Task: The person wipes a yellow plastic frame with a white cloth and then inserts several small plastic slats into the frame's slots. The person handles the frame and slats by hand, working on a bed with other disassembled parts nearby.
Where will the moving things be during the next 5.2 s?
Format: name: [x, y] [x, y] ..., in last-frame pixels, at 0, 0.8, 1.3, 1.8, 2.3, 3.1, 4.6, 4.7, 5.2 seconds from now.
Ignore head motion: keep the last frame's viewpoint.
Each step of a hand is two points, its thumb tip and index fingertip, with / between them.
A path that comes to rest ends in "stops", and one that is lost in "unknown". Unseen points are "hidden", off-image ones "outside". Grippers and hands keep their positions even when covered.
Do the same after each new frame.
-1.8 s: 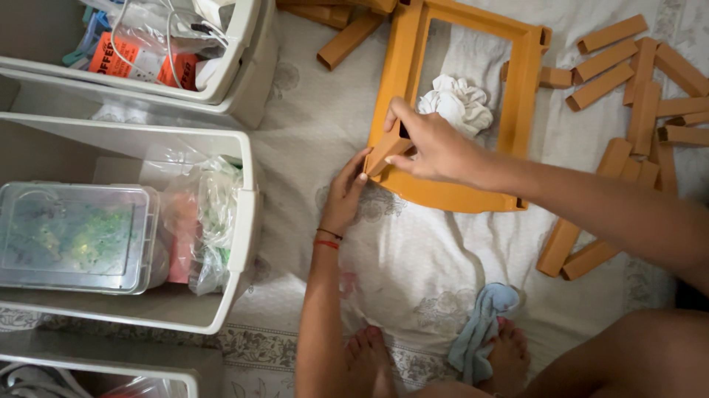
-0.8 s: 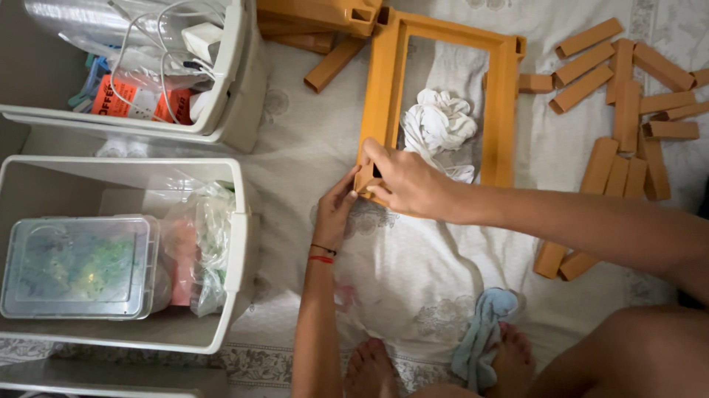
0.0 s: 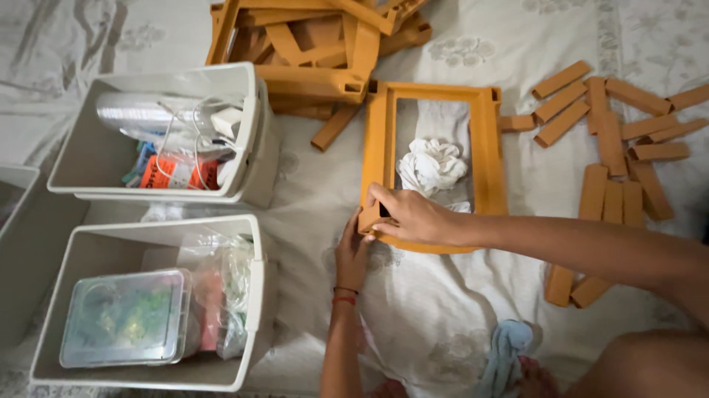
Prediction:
orange plastic slat: [371, 214] [399, 179] [378, 209] [362, 204] [358, 185] [386, 169] [537, 214] [533, 215] [519, 203]
left hand: [372, 234]/[360, 209] [372, 227]/[356, 205] [373, 227]/[353, 206] [374, 226]/[354, 207] [372, 229]/[357, 211] [376, 225]/[356, 205] [473, 247]/[466, 213] stops
right hand: [378, 227]/[376, 201] [398, 174]/[394, 160] [400, 229]/[380, 200] [382, 197]/[370, 193] [364, 212]/[363, 201] [385, 145]/[383, 124] [566, 177]/[560, 189] [564, 177]/[558, 190] [491, 205]/[504, 204]

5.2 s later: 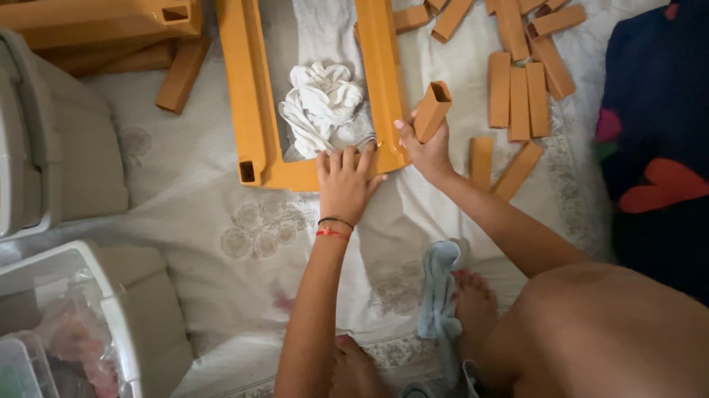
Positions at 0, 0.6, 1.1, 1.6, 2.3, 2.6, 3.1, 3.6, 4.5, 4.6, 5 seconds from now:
yellow plastic frame: [314, 80] [315, 77] [315, 77] [316, 72] [311, 67] [309, 67] [311, 65] [313, 67] [325, 68] stops
orange plastic slat: [431, 113] [426, 112] [421, 100] [448, 117] [446, 142] [441, 143] [438, 141] [440, 138] [449, 137] [453, 127] [452, 139]
left hand: [386, 177]/[370, 142] [384, 180]/[368, 126] [389, 179]/[374, 140] [411, 155]/[376, 104] [409, 158]/[381, 96] [410, 157]/[378, 97] [412, 141]/[379, 99] [412, 142]/[378, 99] [499, 141]/[479, 130] [497, 120]/[477, 118] [501, 118]/[467, 128]
right hand: [399, 121]/[414, 117] [398, 125]/[405, 122] [410, 119]/[423, 82] [426, 146]/[428, 119] [422, 151]/[433, 130] [419, 154]/[427, 135] [418, 154]/[427, 134] [414, 154]/[423, 136] [416, 145]/[409, 128] stops

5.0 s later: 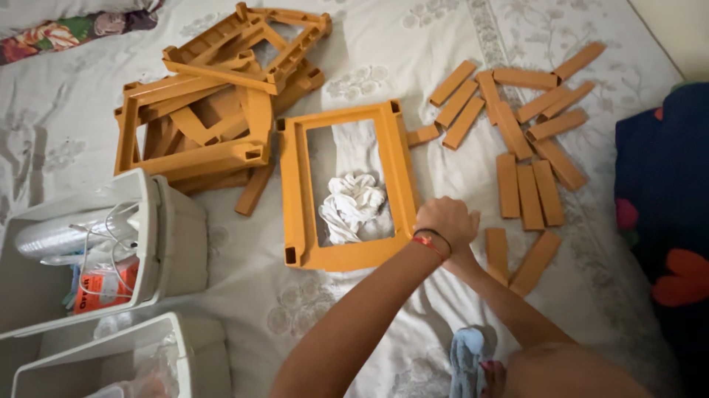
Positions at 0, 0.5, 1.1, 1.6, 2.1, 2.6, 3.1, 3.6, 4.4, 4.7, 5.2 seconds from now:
yellow plastic frame: [348, 185] [348, 185] [348, 185] [339, 186] [338, 186] [362, 203] [350, 206] [349, 206] [345, 211] stops
white cloth: [351, 205] [351, 205] [351, 205] [351, 205] [347, 201] [351, 188] [306, 230] [308, 234] [303, 250] stops
orange plastic slat: [443, 232] [442, 232] [445, 227] [423, 224] [437, 205] [457, 222] [500, 182] [547, 149] stops
orange plastic slat: [421, 136] [421, 136] [421, 136] [421, 136] [421, 136] [421, 136] [421, 136] [421, 136] [417, 110] [409, 101] [396, 98]
left hand: [478, 214]/[456, 223] [466, 220]/[454, 224] [468, 216]/[456, 213] [432, 175]/[418, 197] [373, 240]/[367, 200] [314, 148]/[319, 141] [298, 196]/[279, 195] [316, 227]/[288, 216] [317, 233]/[285, 231] stops
right hand: [421, 241]/[416, 227] [416, 243]/[417, 224] [417, 240]/[422, 224] [415, 238]/[428, 228] [425, 227]/[423, 228] [431, 250]/[433, 253] [488, 199]/[491, 208] [460, 175]/[463, 161] [401, 133]/[404, 115] [396, 128]/[395, 115] [392, 131]/[391, 120]

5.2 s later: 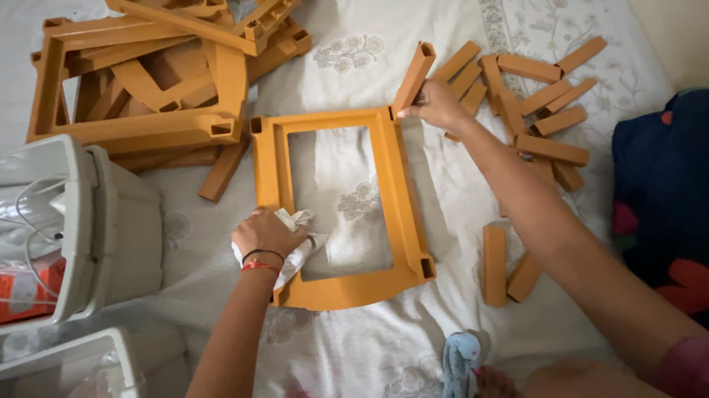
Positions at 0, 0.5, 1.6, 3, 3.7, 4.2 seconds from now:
yellow plastic frame: [340, 207] [342, 206] [345, 206] [375, 194] [383, 196] [388, 193]
white cloth: [290, 245] [291, 244] [302, 244] [335, 240] stops
orange plastic slat: [413, 78] [404, 89] [426, 70] stops
orange plastic slat: [471, 103] [471, 103] [479, 102] [422, 133] [312, 121] [290, 115]
left hand: [306, 228]/[269, 224] [308, 230]/[266, 223] [316, 226]/[276, 219] [350, 215]/[309, 220] [350, 217]/[298, 174] [354, 217]/[301, 173]
right hand: [401, 115]/[400, 103] [393, 120]/[397, 102] [464, 114]/[468, 103] [436, 145]/[415, 131] [327, 134]/[319, 110] [308, 116]/[293, 98]

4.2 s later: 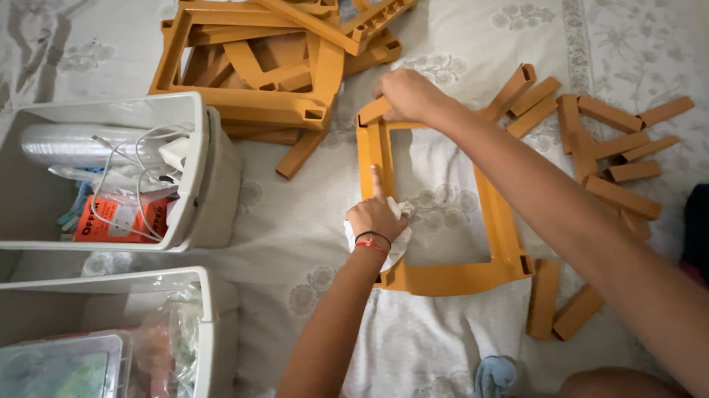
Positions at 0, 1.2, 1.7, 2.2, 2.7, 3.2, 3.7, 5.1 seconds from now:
yellow plastic frame: [443, 201] [441, 197] [444, 200] [446, 194] [451, 196] [454, 195] [457, 199] [442, 167]
white cloth: [390, 230] [392, 231] [395, 228] [396, 230] [399, 229] [401, 230] [404, 235] [342, 207]
orange plastic slat: [533, 116] [533, 116] [533, 116] [533, 116] [533, 116] [539, 115] [628, 115] [421, 205]
left hand: [409, 216]/[370, 165] [410, 217]/[371, 166] [414, 218]/[375, 167] [413, 208]/[373, 166] [411, 212]/[376, 165] [412, 213]/[375, 166] [415, 215]/[376, 167] [307, 200]/[307, 189]
right hand: [390, 115]/[380, 97] [371, 113]/[372, 93] [334, 23]/[355, 44] [389, 75]/[388, 62] [524, 147]/[518, 149] [510, 151]/[512, 138] [614, 150]/[590, 136] [437, 217]/[435, 190]

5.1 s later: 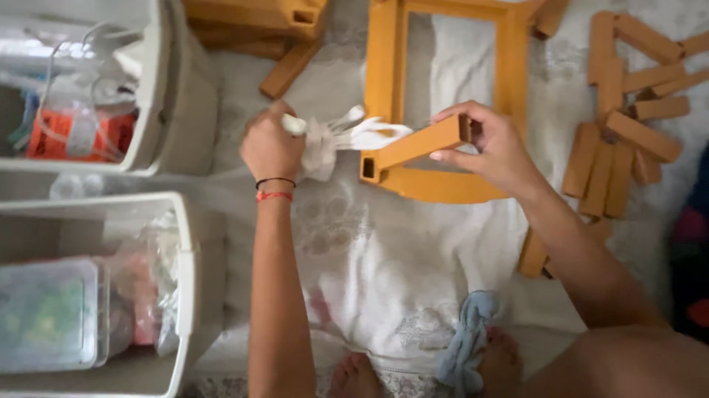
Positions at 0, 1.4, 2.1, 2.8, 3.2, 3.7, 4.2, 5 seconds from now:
white cloth: [329, 142] [285, 168] stops
orange plastic slat: [421, 143] [370, 162] [366, 164] [369, 153] [373, 155] [374, 170] [372, 185] [369, 184]
left hand: [289, 132]/[289, 120] [371, 188]/[363, 161] [362, 180]/[357, 159] [361, 180]/[357, 161] [367, 187]/[356, 161] stops
right hand: [437, 157]/[438, 123] [377, 172]/[376, 123] [368, 177]/[375, 130] [366, 171]/[371, 112] [371, 175]/[398, 102] [375, 182]/[376, 155] [373, 190]/[365, 165] [362, 193]/[362, 167]

